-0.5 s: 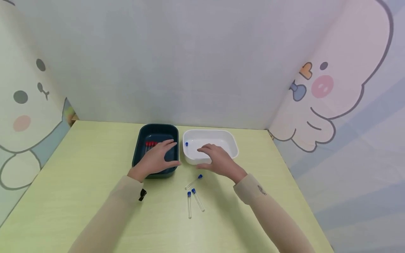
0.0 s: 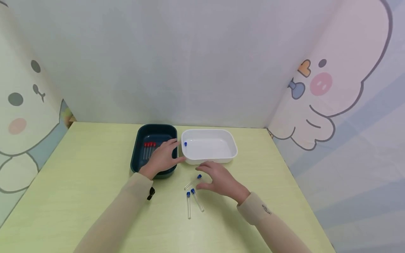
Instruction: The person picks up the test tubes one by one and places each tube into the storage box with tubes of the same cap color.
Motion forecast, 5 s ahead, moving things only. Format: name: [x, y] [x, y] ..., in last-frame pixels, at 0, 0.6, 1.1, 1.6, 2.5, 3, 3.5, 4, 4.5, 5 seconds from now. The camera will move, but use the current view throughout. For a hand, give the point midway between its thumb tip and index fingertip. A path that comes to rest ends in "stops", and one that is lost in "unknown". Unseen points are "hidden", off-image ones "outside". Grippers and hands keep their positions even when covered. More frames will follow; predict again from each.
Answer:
blue-capped test tube: [189, 205] [189, 205] [189, 205] [188, 205] [189, 205] [191, 196] [195, 183] [201, 165] [202, 141] [199, 142]
right hand: [196, 181] [190, 200] [189, 205] [187, 209] [188, 208] [190, 199] [194, 185] [201, 165] [202, 142] [199, 143]

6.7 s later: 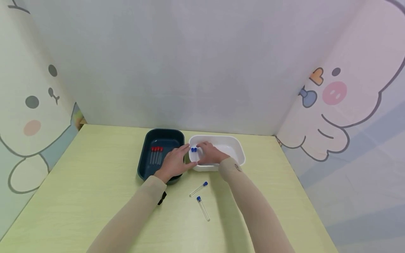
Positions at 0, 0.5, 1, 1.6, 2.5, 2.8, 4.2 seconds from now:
blue-capped test tube: [203, 208] [203, 208] [203, 208] [203, 208] [203, 208] [204, 208] [207, 186]
right hand: [195, 156] [203, 150] [208, 159] [206, 174] [203, 207] [203, 211] [206, 188]

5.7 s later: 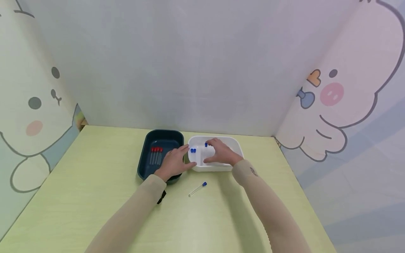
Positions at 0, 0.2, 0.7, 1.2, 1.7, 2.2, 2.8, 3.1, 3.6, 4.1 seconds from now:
blue-capped test tube: [205, 152] [204, 152] [201, 155] [198, 156] stops
right hand: [204, 153] [203, 154] [199, 156] [197, 157] [198, 157] [205, 154] [211, 155] [212, 160] [209, 178] [202, 191]

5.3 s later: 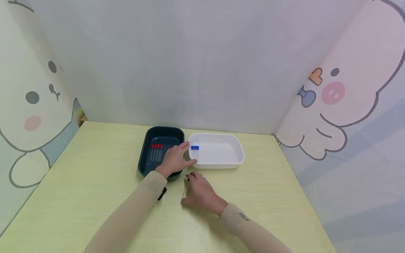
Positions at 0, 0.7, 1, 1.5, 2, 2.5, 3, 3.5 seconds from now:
blue-capped test tube: [186, 189] [193, 192] [197, 186] [203, 166] [205, 148] [204, 147] [202, 150] [200, 153]
right hand: [183, 191] [190, 193] [195, 186] [202, 167] [204, 149] [203, 146] [201, 149] [199, 153]

